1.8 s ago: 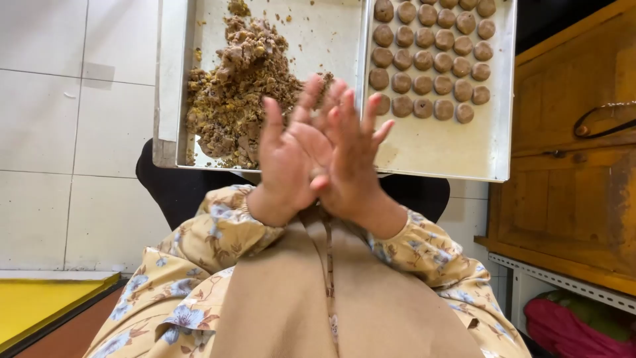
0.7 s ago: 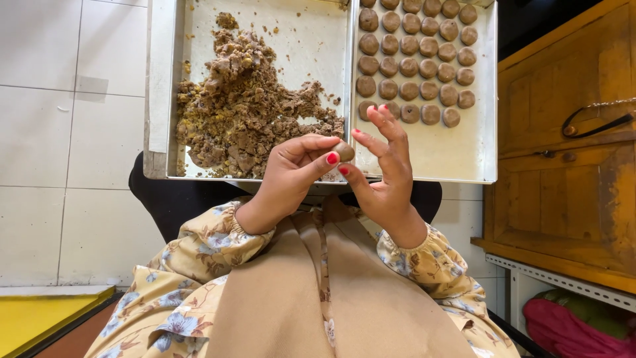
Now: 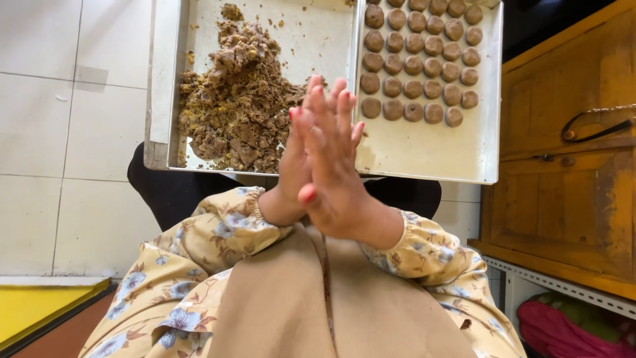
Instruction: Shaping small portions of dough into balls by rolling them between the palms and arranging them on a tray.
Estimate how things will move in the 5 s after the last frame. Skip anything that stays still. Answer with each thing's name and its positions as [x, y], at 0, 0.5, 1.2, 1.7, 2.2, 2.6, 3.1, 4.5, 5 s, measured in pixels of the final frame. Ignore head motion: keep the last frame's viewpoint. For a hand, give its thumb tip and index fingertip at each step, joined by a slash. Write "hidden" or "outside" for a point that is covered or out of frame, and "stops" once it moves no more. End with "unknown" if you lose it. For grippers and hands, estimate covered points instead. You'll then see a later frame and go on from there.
smooth brown dough ball: hidden hidden [314, 152] [327, 156] [340, 161] [334, 170] hidden [328, 162] [326, 162]
left hand: [283, 180]/[300, 113] [306, 132]/[344, 88] [282, 99]/[332, 84] [315, 115]/[367, 97] [265, 109]/[320, 71] [271, 110]/[322, 73] [277, 115]/[323, 73] [306, 111]/[334, 85] [296, 113]/[331, 83]
right hand: [348, 124]/[343, 66] [348, 118]/[351, 59] [320, 161]/[324, 134] [333, 138]/[344, 71] [365, 119]/[375, 55] [353, 139]/[365, 70] [335, 179]/[344, 103] [331, 219]/[324, 163] [328, 214]/[320, 163]

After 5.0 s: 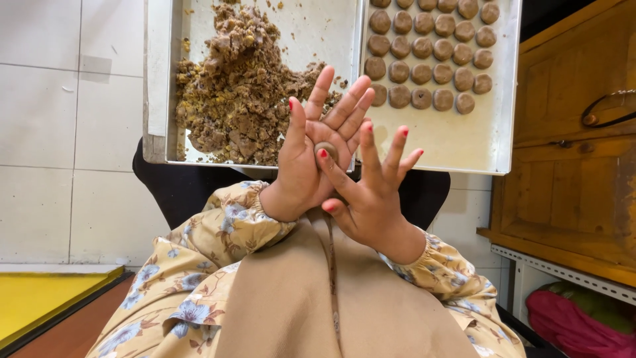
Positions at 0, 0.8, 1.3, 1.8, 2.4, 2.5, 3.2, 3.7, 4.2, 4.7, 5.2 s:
smooth brown dough ball: [326, 153] [373, 150] [373, 141] [372, 141] [369, 142] [371, 142] [334, 154] [337, 162] [337, 169] [330, 166] [313, 156]
left hand: [294, 102]/[331, 69] [360, 158]/[356, 114] [365, 149]/[365, 128] [360, 150]/[361, 128] [365, 151]/[366, 124] [362, 153]/[363, 129] [290, 100]/[359, 77] [282, 109]/[352, 78] [282, 102]/[352, 77] [272, 109]/[339, 70] [247, 108]/[310, 62]
right hand: [328, 208]/[320, 154] [369, 157]/[383, 145] [372, 153]/[376, 130] [371, 155]/[385, 130] [370, 155]/[388, 123] [375, 152]/[386, 130] [348, 196]/[336, 152] [331, 182]/[347, 143] [335, 181]/[335, 155] [332, 194]/[331, 150] [316, 196]/[313, 147]

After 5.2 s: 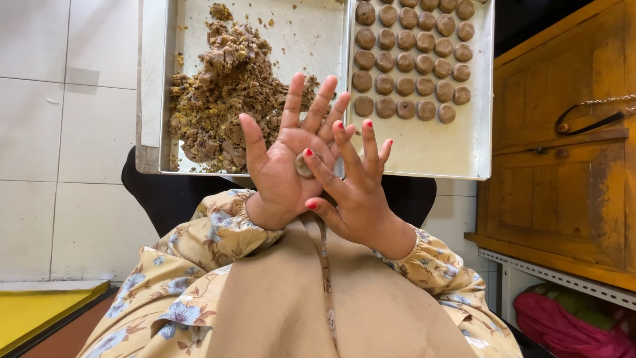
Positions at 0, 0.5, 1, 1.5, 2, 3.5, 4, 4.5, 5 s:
smooth brown dough ball: [306, 164] [269, 149] [267, 150] [269, 150] [273, 161] [307, 175] [319, 170] [319, 171] [318, 176]
left hand: [242, 118]/[302, 75] [192, 123]/[240, 76] [189, 127]/[235, 82] [193, 126]/[237, 85] [187, 138]/[240, 82] [272, 104]/[321, 78] [280, 106]/[335, 89] [292, 112]/[341, 93] [277, 114]/[331, 89]
right hand: [310, 202]/[306, 156] [337, 185]/[390, 120] [295, 220]/[361, 150] [284, 308]/[251, 216] [279, 204]/[280, 157] [307, 186]/[304, 164] [325, 173]/[316, 164] [448, 130]/[578, 80] [315, 182]/[318, 160]

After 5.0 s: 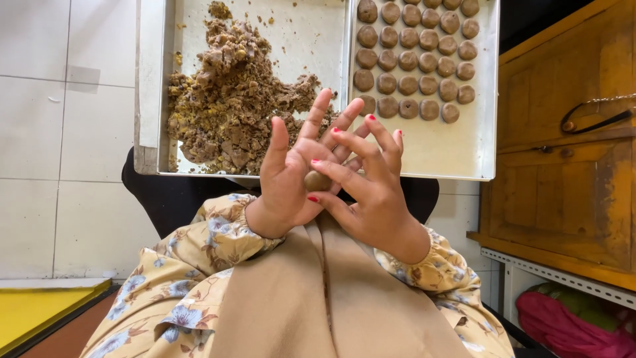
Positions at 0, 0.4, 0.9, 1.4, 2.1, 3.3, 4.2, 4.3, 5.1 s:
smooth brown dough ball: [318, 181] [309, 181] [304, 185] [314, 179] [311, 172] [294, 180] [298, 186] [302, 192] [476, 110]
left hand: [276, 118]/[331, 91] [273, 116]/[332, 91] [250, 133]/[309, 88] [267, 124]/[322, 94] [267, 121]/[322, 87] [241, 134]/[307, 88] [249, 139]/[309, 93] [246, 137]/[303, 93] [168, 135]/[195, 85]
right hand: [314, 186]/[318, 164] [311, 199]/[316, 159] [309, 199]/[314, 169] [316, 198]/[323, 161] [320, 185]/[324, 158] [306, 205]/[299, 170] [310, 199]/[311, 168] [313, 201]/[319, 183] [480, 111]/[483, 105]

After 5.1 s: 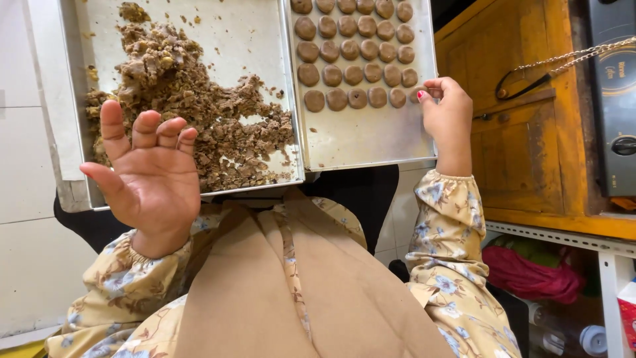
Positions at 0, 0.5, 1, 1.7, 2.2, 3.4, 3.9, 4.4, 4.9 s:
left hand: [87, 170]/[112, 107] [83, 159]/[114, 102] [80, 159]/[113, 103] [58, 189]/[88, 127] [57, 191]/[90, 132] [245, 154]/[240, 128] [250, 151]/[243, 141] [260, 153]/[259, 125] [250, 137]/[257, 129]
right hand: [421, 94]/[423, 88] [410, 99]/[414, 86] [387, 105]/[402, 93] [298, 131]/[271, 118] [265, 123]/[250, 110] [253, 150]/[248, 138] [326, 146]/[381, 98] [541, 125]/[569, 141] [397, 121]/[413, 95]

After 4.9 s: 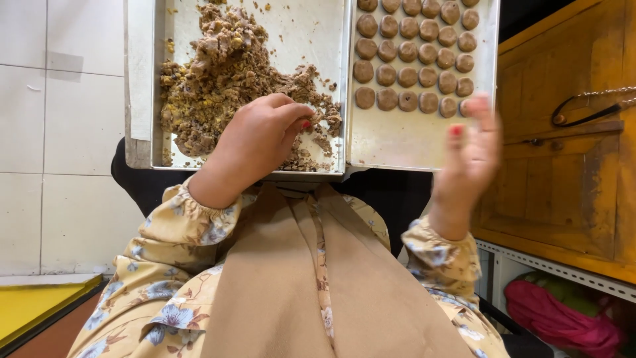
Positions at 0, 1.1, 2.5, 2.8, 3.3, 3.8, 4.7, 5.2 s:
small crumbly lump of dough: hidden [321, 114] [318, 107] [280, 121] hidden hidden hidden hidden
left hand: [303, 121]/[310, 115] [307, 120]/[319, 109] [301, 123]/[302, 97] [266, 75]/[297, 67] [199, 71]/[222, 87] [193, 70]/[236, 68] [215, 71]/[234, 72] [202, 70]/[224, 74]
right hand: [455, 123]/[475, 100] [334, 121]/[325, 96] [334, 104]/[333, 96] [278, 135]/[279, 114] [331, 112]/[328, 94] [311, 114]/[313, 114] [300, 105]/[295, 102] [308, 115]/[309, 94]

